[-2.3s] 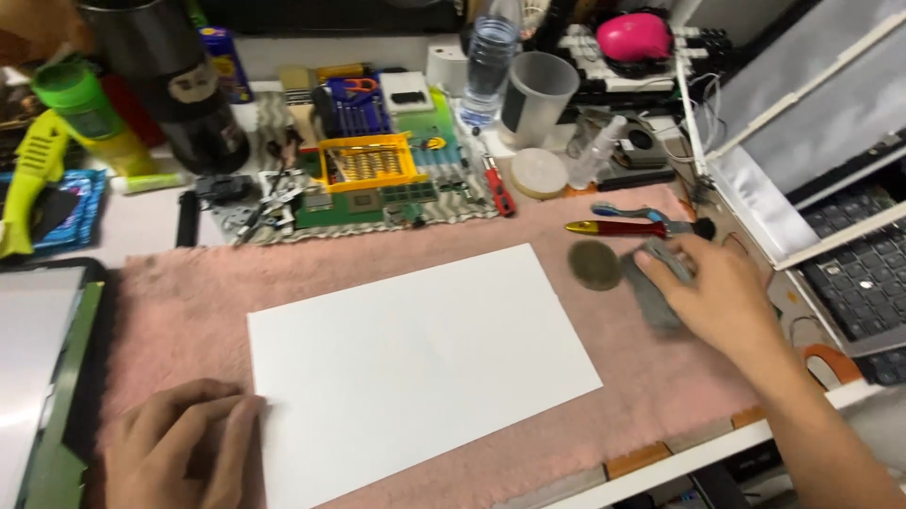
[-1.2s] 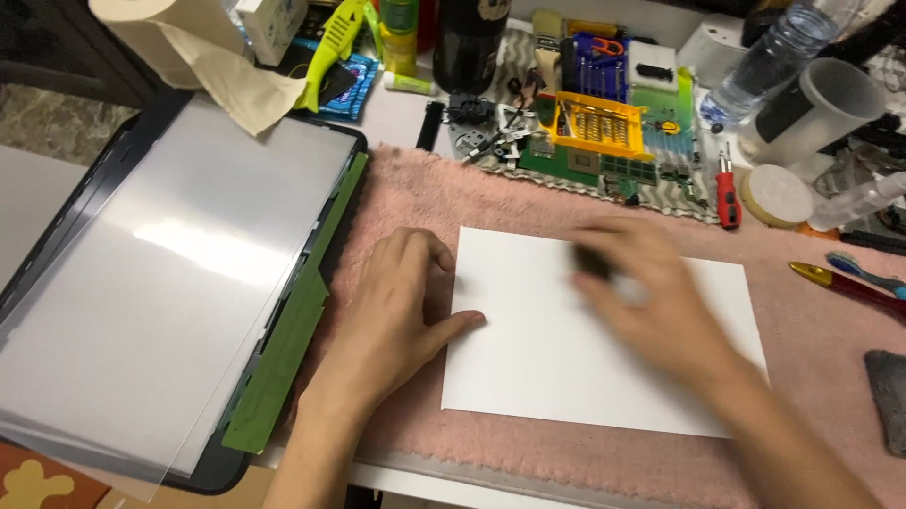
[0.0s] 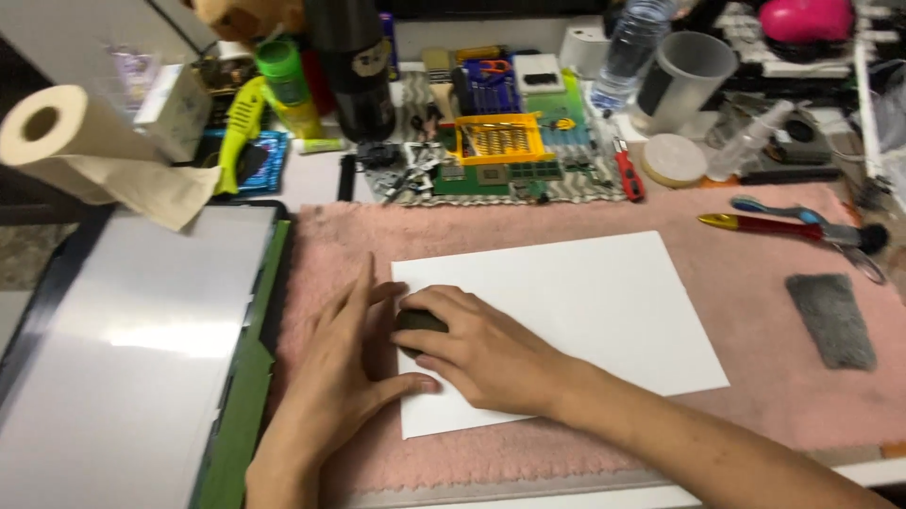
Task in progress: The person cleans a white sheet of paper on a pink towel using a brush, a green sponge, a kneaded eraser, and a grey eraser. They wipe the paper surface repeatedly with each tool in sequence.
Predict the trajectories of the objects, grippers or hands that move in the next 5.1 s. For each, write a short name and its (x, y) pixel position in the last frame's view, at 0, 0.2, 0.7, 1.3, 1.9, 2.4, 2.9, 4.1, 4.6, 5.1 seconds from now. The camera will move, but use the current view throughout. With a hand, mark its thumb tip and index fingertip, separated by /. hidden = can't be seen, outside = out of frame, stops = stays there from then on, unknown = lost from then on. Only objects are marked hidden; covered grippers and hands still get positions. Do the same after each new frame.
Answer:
round dark green sponge: (419, 331) (582, 298) (465, 334) (684, 312) (586, 340) (455, 398) (715, 351) (645, 351) (574, 288) (510, 253)
left hand: (438, 387)/(372, 254) (439, 390)/(372, 257) (441, 430)/(396, 274) (414, 348)/(404, 288) (382, 331)/(400, 296) (399, 336)/(406, 297) (407, 352)/(395, 294) (427, 351)/(423, 313) stops
right hand: (424, 357)/(398, 336) (575, 329)/(548, 304) (469, 372)/(441, 347) (678, 341)/(646, 309) (596, 378)/(568, 356) (464, 448)/(436, 405) (704, 377)/(675, 342) (640, 384)/(616, 349) (574, 323)/(552, 293) (509, 284)/(494, 264)

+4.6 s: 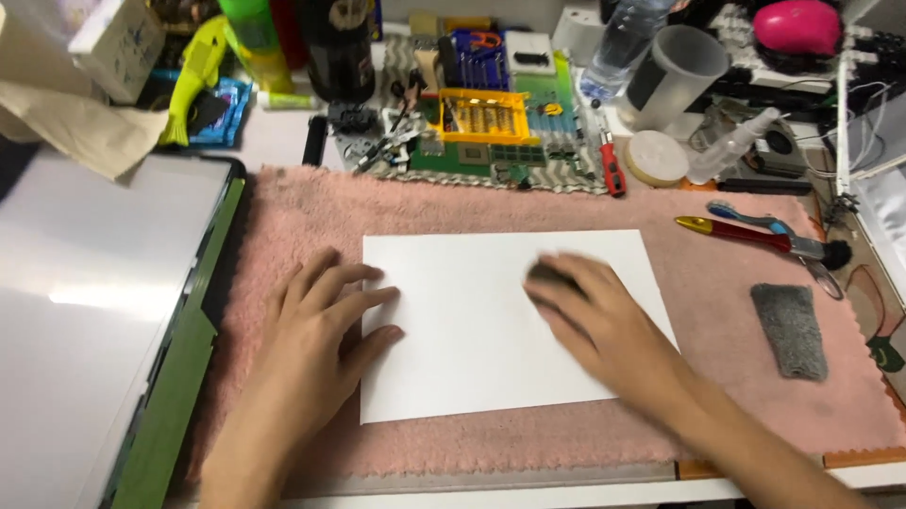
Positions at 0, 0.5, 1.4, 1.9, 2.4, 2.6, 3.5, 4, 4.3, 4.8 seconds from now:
round dark green sponge: (552, 283) (490, 241) (437, 393) (412, 427) (701, 240) (709, 248) stops
small grey cloth pad: (788, 331) (788, 331) (788, 331) (788, 331) (788, 331) (788, 331) (368, 258) (520, 258) (638, 253) (543, 270)
left hand: (396, 337)/(394, 296) (396, 336)/(388, 299) (342, 296)/(359, 260) (327, 284)/(342, 246) (353, 278)/(359, 252) (359, 281)/(365, 263) (364, 308)/(349, 261) (377, 309)/(354, 235) (378, 309)/(353, 236) (398, 348)/(363, 234)
right hand: (549, 319)/(529, 287) (487, 274)/(473, 251) (444, 436)/(403, 399) (407, 463)/(387, 434) (690, 258)/(696, 228) (773, 265)/(780, 241) (371, 248)/(375, 231) (529, 238)/(522, 237) (646, 237)/(660, 226) (537, 246)/(542, 233)

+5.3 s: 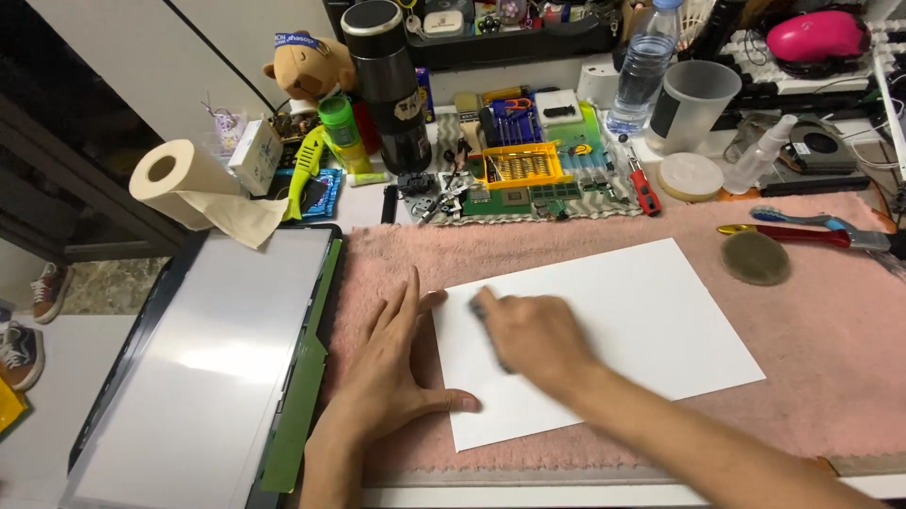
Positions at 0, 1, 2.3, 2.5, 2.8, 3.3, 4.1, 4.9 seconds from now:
small grey cloth pad: (491, 332) (451, 397) (675, 356) (771, 333) (674, 323) (449, 278) (444, 315) (490, 415)
left hand: (479, 412)/(410, 269) (425, 339)/(450, 319) (460, 350)/(460, 313) (453, 338)/(453, 309) (433, 311)/(434, 306) (422, 310)/(420, 296) (410, 306)/(414, 270) (430, 311)/(449, 296)
right hand: (484, 313)/(489, 316) (456, 366)/(434, 338) (678, 325)/(668, 357) (768, 305)/(774, 305) (657, 314)/(647, 299) (463, 282)/(424, 268) (457, 318)/(422, 293) (494, 427)/(440, 416)

